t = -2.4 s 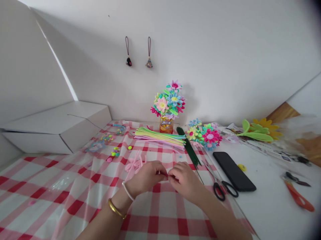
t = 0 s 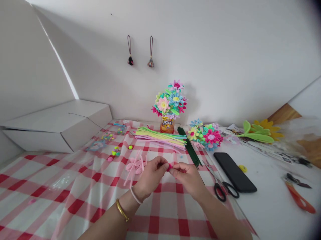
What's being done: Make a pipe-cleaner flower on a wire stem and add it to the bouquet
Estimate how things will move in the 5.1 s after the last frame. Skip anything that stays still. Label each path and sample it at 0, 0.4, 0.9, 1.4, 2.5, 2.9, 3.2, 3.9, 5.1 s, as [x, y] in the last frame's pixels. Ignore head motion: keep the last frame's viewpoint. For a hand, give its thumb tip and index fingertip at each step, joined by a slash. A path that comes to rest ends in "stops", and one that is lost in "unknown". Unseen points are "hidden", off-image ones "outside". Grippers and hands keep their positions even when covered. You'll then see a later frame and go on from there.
hot pink pipe cleaner coil: [169, 167] [167, 178] [168, 170] [168, 174] [170, 167] [171, 169] [171, 172] [171, 167] [173, 168]
left hand: [168, 163]/[167, 168] [166, 177]/[169, 180] [170, 169]/[170, 171] [166, 174]/[170, 177] [173, 171]/[172, 171] [173, 171]/[173, 171] [173, 174]/[173, 176] [172, 167]/[173, 169] [173, 167]/[172, 170]
right hand: [171, 169]/[169, 172] [173, 179]/[172, 184] [172, 170]/[170, 172] [172, 174]/[169, 178] [176, 168]/[172, 172] [177, 170]/[174, 176] [178, 173]/[174, 179] [173, 169]/[173, 172] [195, 174]/[190, 168]

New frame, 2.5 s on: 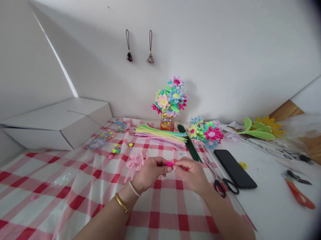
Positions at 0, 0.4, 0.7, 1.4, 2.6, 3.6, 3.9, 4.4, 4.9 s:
hot pink pipe cleaner coil: [170, 164] [171, 166] [171, 169] [171, 164] [173, 165] [177, 172] [177, 171] [170, 163] [169, 162]
red lighter: hidden hidden hidden hidden [187, 167] [190, 161] [183, 154] [188, 155] [187, 161]
small translucent glue stick: hidden hidden hidden hidden hidden hidden [178, 164] [175, 157] [174, 156]
left hand: [173, 168]/[172, 168] [173, 168]/[173, 168] [173, 171]/[173, 173] [172, 164]/[173, 166] [173, 164]/[172, 167] [178, 170]/[178, 176] [177, 169]/[179, 173] [169, 161]/[171, 164] [168, 160]/[169, 163]
right hand: [176, 166]/[172, 169] [177, 167]/[174, 173] [178, 170]/[174, 176] [173, 166]/[173, 169] [195, 171]/[190, 165] [188, 168]/[191, 169] [179, 161]/[181, 163] [193, 149]/[183, 155] [188, 150]/[186, 163]

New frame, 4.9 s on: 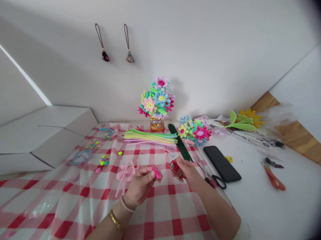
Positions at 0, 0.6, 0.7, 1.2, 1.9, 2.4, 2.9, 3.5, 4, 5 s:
hot pink pipe cleaner coil: [157, 174] [161, 177] [161, 177] [162, 179] stops
small translucent glue stick: [162, 167] [166, 169] stops
left hand: [156, 172]/[158, 175] [159, 175]/[161, 177] [160, 175]/[161, 178] [161, 177]/[164, 180] stops
right hand: [176, 158]/[176, 170] [177, 160]/[179, 170] [177, 160]/[178, 170] [176, 162]/[176, 171] [175, 163]/[175, 172] [175, 164]/[175, 172] [175, 165]/[175, 173] [175, 164]/[175, 172] [174, 163]/[175, 172] [164, 174]/[165, 177]

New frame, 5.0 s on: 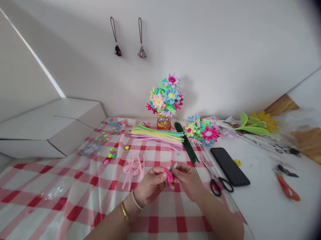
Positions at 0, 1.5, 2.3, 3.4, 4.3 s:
hot pink pipe cleaner coil: [169, 176] [170, 179] [169, 179] [169, 180] [171, 185]
left hand: [167, 173]/[170, 177] [170, 174]/[171, 180] [170, 174]/[170, 180] [171, 176]/[171, 181] [172, 179]/[172, 184]
right hand: [172, 171]/[172, 174] [181, 168]/[177, 165] [181, 173]/[176, 171] stops

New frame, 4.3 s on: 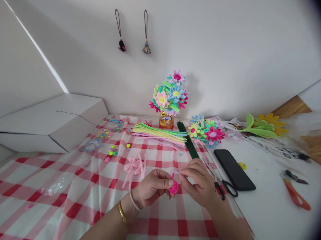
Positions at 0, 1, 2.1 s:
hot pink pipe cleaner coil: [174, 187] [170, 183] [170, 177]
left hand: [175, 182]/[174, 187] [172, 178]/[172, 188] [169, 171]/[172, 175]
right hand: [184, 176]/[180, 173] [184, 163]/[182, 167] [185, 190]/[181, 163]

